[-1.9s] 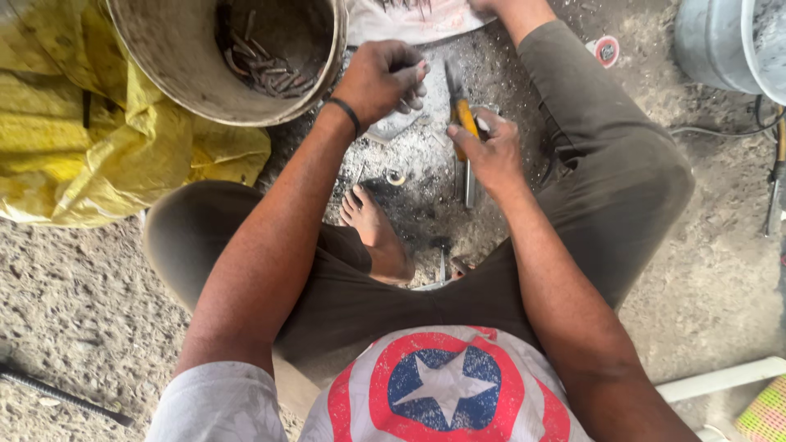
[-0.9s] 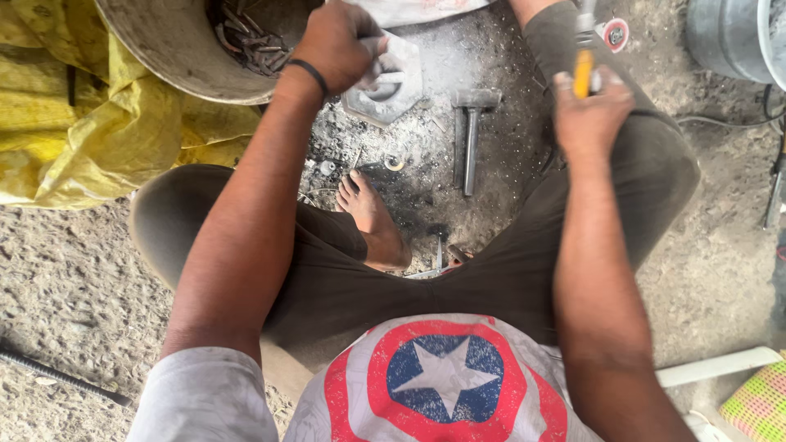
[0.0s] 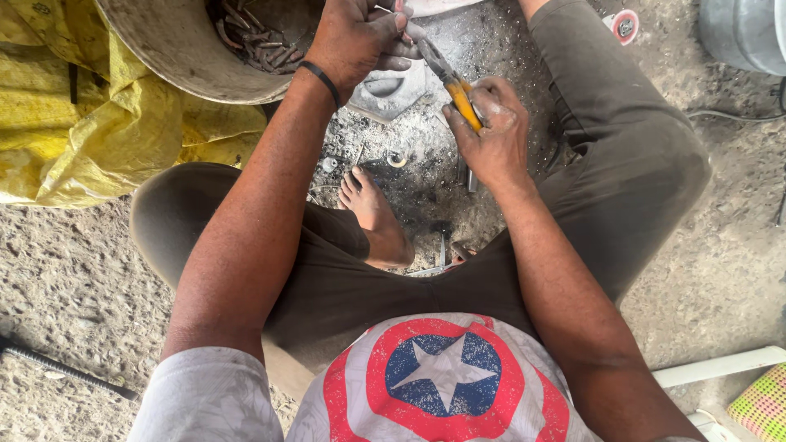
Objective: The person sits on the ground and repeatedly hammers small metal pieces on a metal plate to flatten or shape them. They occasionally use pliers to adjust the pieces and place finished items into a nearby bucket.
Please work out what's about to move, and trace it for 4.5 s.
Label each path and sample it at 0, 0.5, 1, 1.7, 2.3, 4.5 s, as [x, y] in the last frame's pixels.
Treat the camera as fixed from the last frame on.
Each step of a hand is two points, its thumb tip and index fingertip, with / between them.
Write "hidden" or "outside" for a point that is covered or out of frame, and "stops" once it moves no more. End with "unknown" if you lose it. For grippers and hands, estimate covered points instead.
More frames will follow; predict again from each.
yellow-handled pliers: [456, 91] [452, 87] [459, 100] [461, 75] [499, 81] [458, 184]
small straight metal piece: [400, 10] [405, 26] [411, 31] [420, 38] [426, 36] hidden
left hand: [405, 15]/[403, 13] [408, 20]/[408, 25] [403, 9]/[411, 8] [422, 44]/[413, 30] [422, 40]/[418, 34] unknown
right hand: [447, 111]/[462, 93] [446, 113]/[463, 94] [447, 121]/[454, 123] [462, 91]/[480, 84] [461, 93]/[480, 84] [409, 180]/[407, 168]

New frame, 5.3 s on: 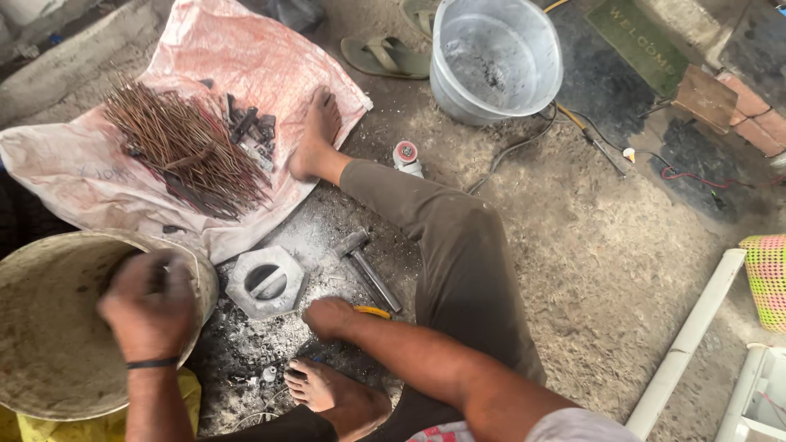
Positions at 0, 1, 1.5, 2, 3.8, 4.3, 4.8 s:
yellow-handled pliers: [370, 312] [359, 300] stops
small curved metal tube piece: [308, 334] [308, 334] [308, 334] [308, 334] [308, 334] [308, 334] [318, 302]
left hand: [185, 259]/[180, 258] outside [94, 250]/[71, 246] [303, 210]/[290, 201] unknown
right hand: [325, 327]/[320, 326] [319, 255]/[318, 248] [318, 260]/[325, 254] [275, 259]/[282, 253] [328, 274]/[334, 258] [331, 296]/[329, 280] [328, 290]/[340, 288]

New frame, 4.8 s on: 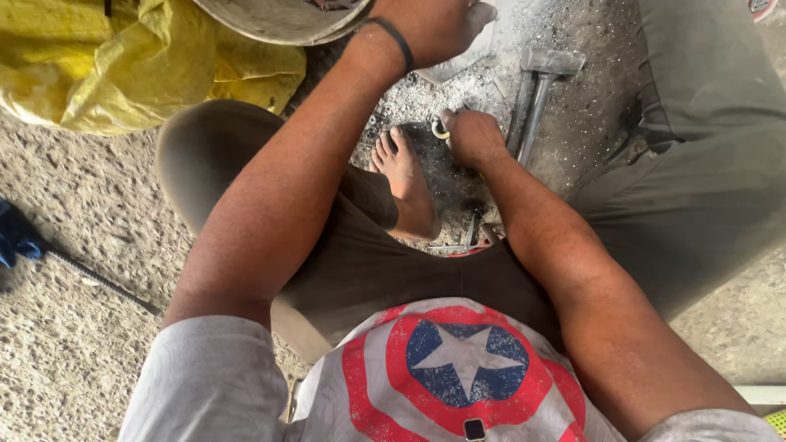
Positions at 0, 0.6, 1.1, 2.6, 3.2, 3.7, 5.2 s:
steel hammer: [542, 92] [542, 92] [526, 104] [470, 64] [553, 94] [570, 82] [538, 17]
small curved metal tube piece: [438, 130] [499, 45] [449, 29] [443, 37] [450, 44] [449, 44] [444, 47]
right hand: [446, 122]/[455, 128] [509, 60]/[512, 63] [512, 86]/[528, 83] [455, 85]/[462, 95] [482, 82]/[487, 87] [503, 70]/[502, 80] [494, 64]/[505, 72]

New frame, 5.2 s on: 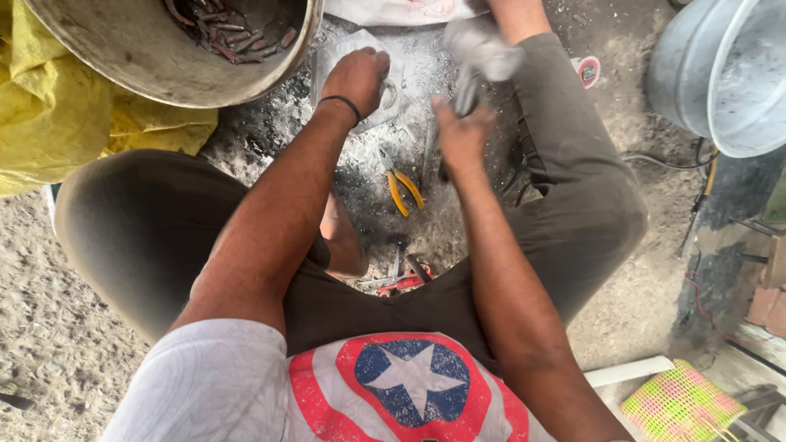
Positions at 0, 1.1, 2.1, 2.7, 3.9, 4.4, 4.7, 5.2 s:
steel hammer: [473, 71] [459, 85] [415, 101] [420, 102] [421, 101] [432, 85] [416, 92] [414, 86]
left hand: [374, 78]/[379, 77] [387, 102]/[385, 65] [382, 94]/[380, 69] [379, 86]/[380, 84] [388, 86]/[388, 82] [388, 80]/[388, 78] [391, 80]/[388, 76] [384, 79]/[385, 76]
right hand: [436, 107]/[447, 114] [428, 108]/[437, 123] [408, 134]/[413, 137] [418, 124]/[430, 127] [415, 131]/[424, 135] [416, 117]/[422, 126] [413, 116]/[417, 132] [405, 111]/[413, 126]

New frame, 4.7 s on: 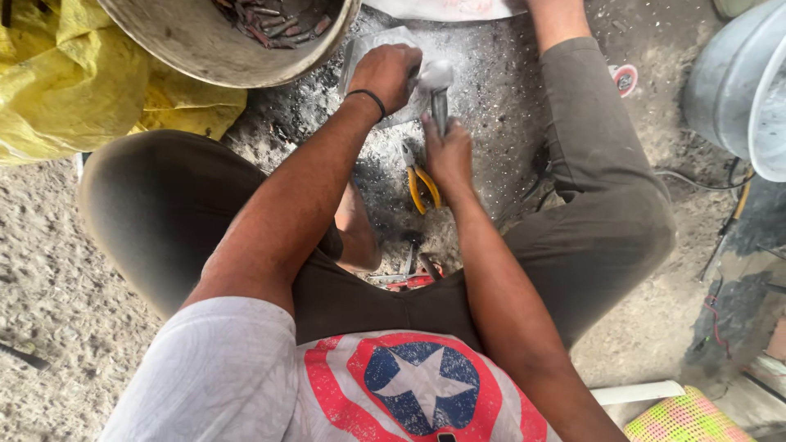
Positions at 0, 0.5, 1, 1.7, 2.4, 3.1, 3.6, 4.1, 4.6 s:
steel hammer: [438, 91] [436, 84] [434, 100] [437, 100] [438, 91] [455, 132] [426, 119] stops
left hand: [413, 76]/[411, 72] [406, 75]/[407, 72] [406, 76]/[407, 73] [405, 72]/[409, 70] [405, 72]/[407, 70] [421, 69]/[409, 66] [392, 92]/[392, 93] [399, 102]/[396, 99] [397, 102]/[398, 99]
right hand: [433, 115]/[436, 132] [425, 110]/[432, 125] [420, 119]/[423, 140] [424, 122]/[425, 141] [425, 114]/[427, 135] [434, 141]/[446, 149] [448, 121]/[460, 131] [443, 114]/[454, 126] [436, 112]/[455, 118]

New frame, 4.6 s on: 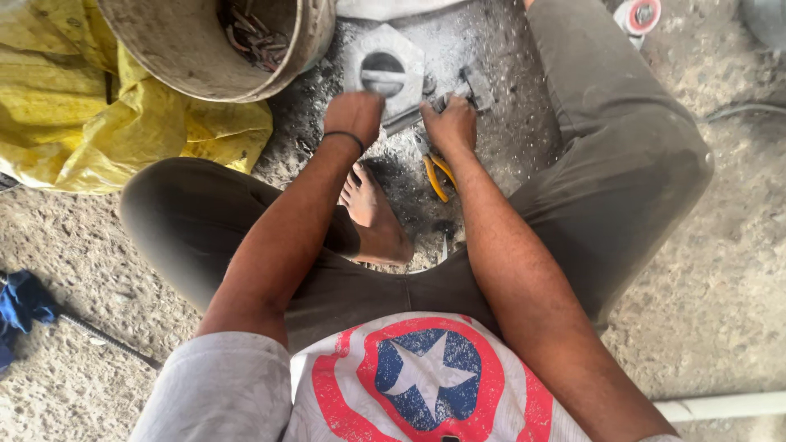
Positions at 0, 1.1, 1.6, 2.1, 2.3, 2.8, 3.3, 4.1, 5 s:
small curved metal tube piece: hidden [386, 70] [394, 64] [403, 57] [405, 71] [402, 62] [382, 24] hidden hidden
left hand: [375, 104]/[377, 103] [394, 78]/[397, 61] [417, 61]/[407, 38] [404, 46]/[399, 32] [403, 47]/[399, 39] [398, 41]/[389, 19] [370, 3]/outside [373, 50]/[367, 36] [280, 211]/[277, 189]
right hand: [421, 107]/[442, 110] [420, 91]/[414, 85] [430, 72]/[421, 77] [413, 77]/[414, 72] [416, 78]/[414, 76] [404, 77]/[410, 83] [395, 121]/[401, 117] [387, 97]/[402, 86] [379, 124]/[363, 105]

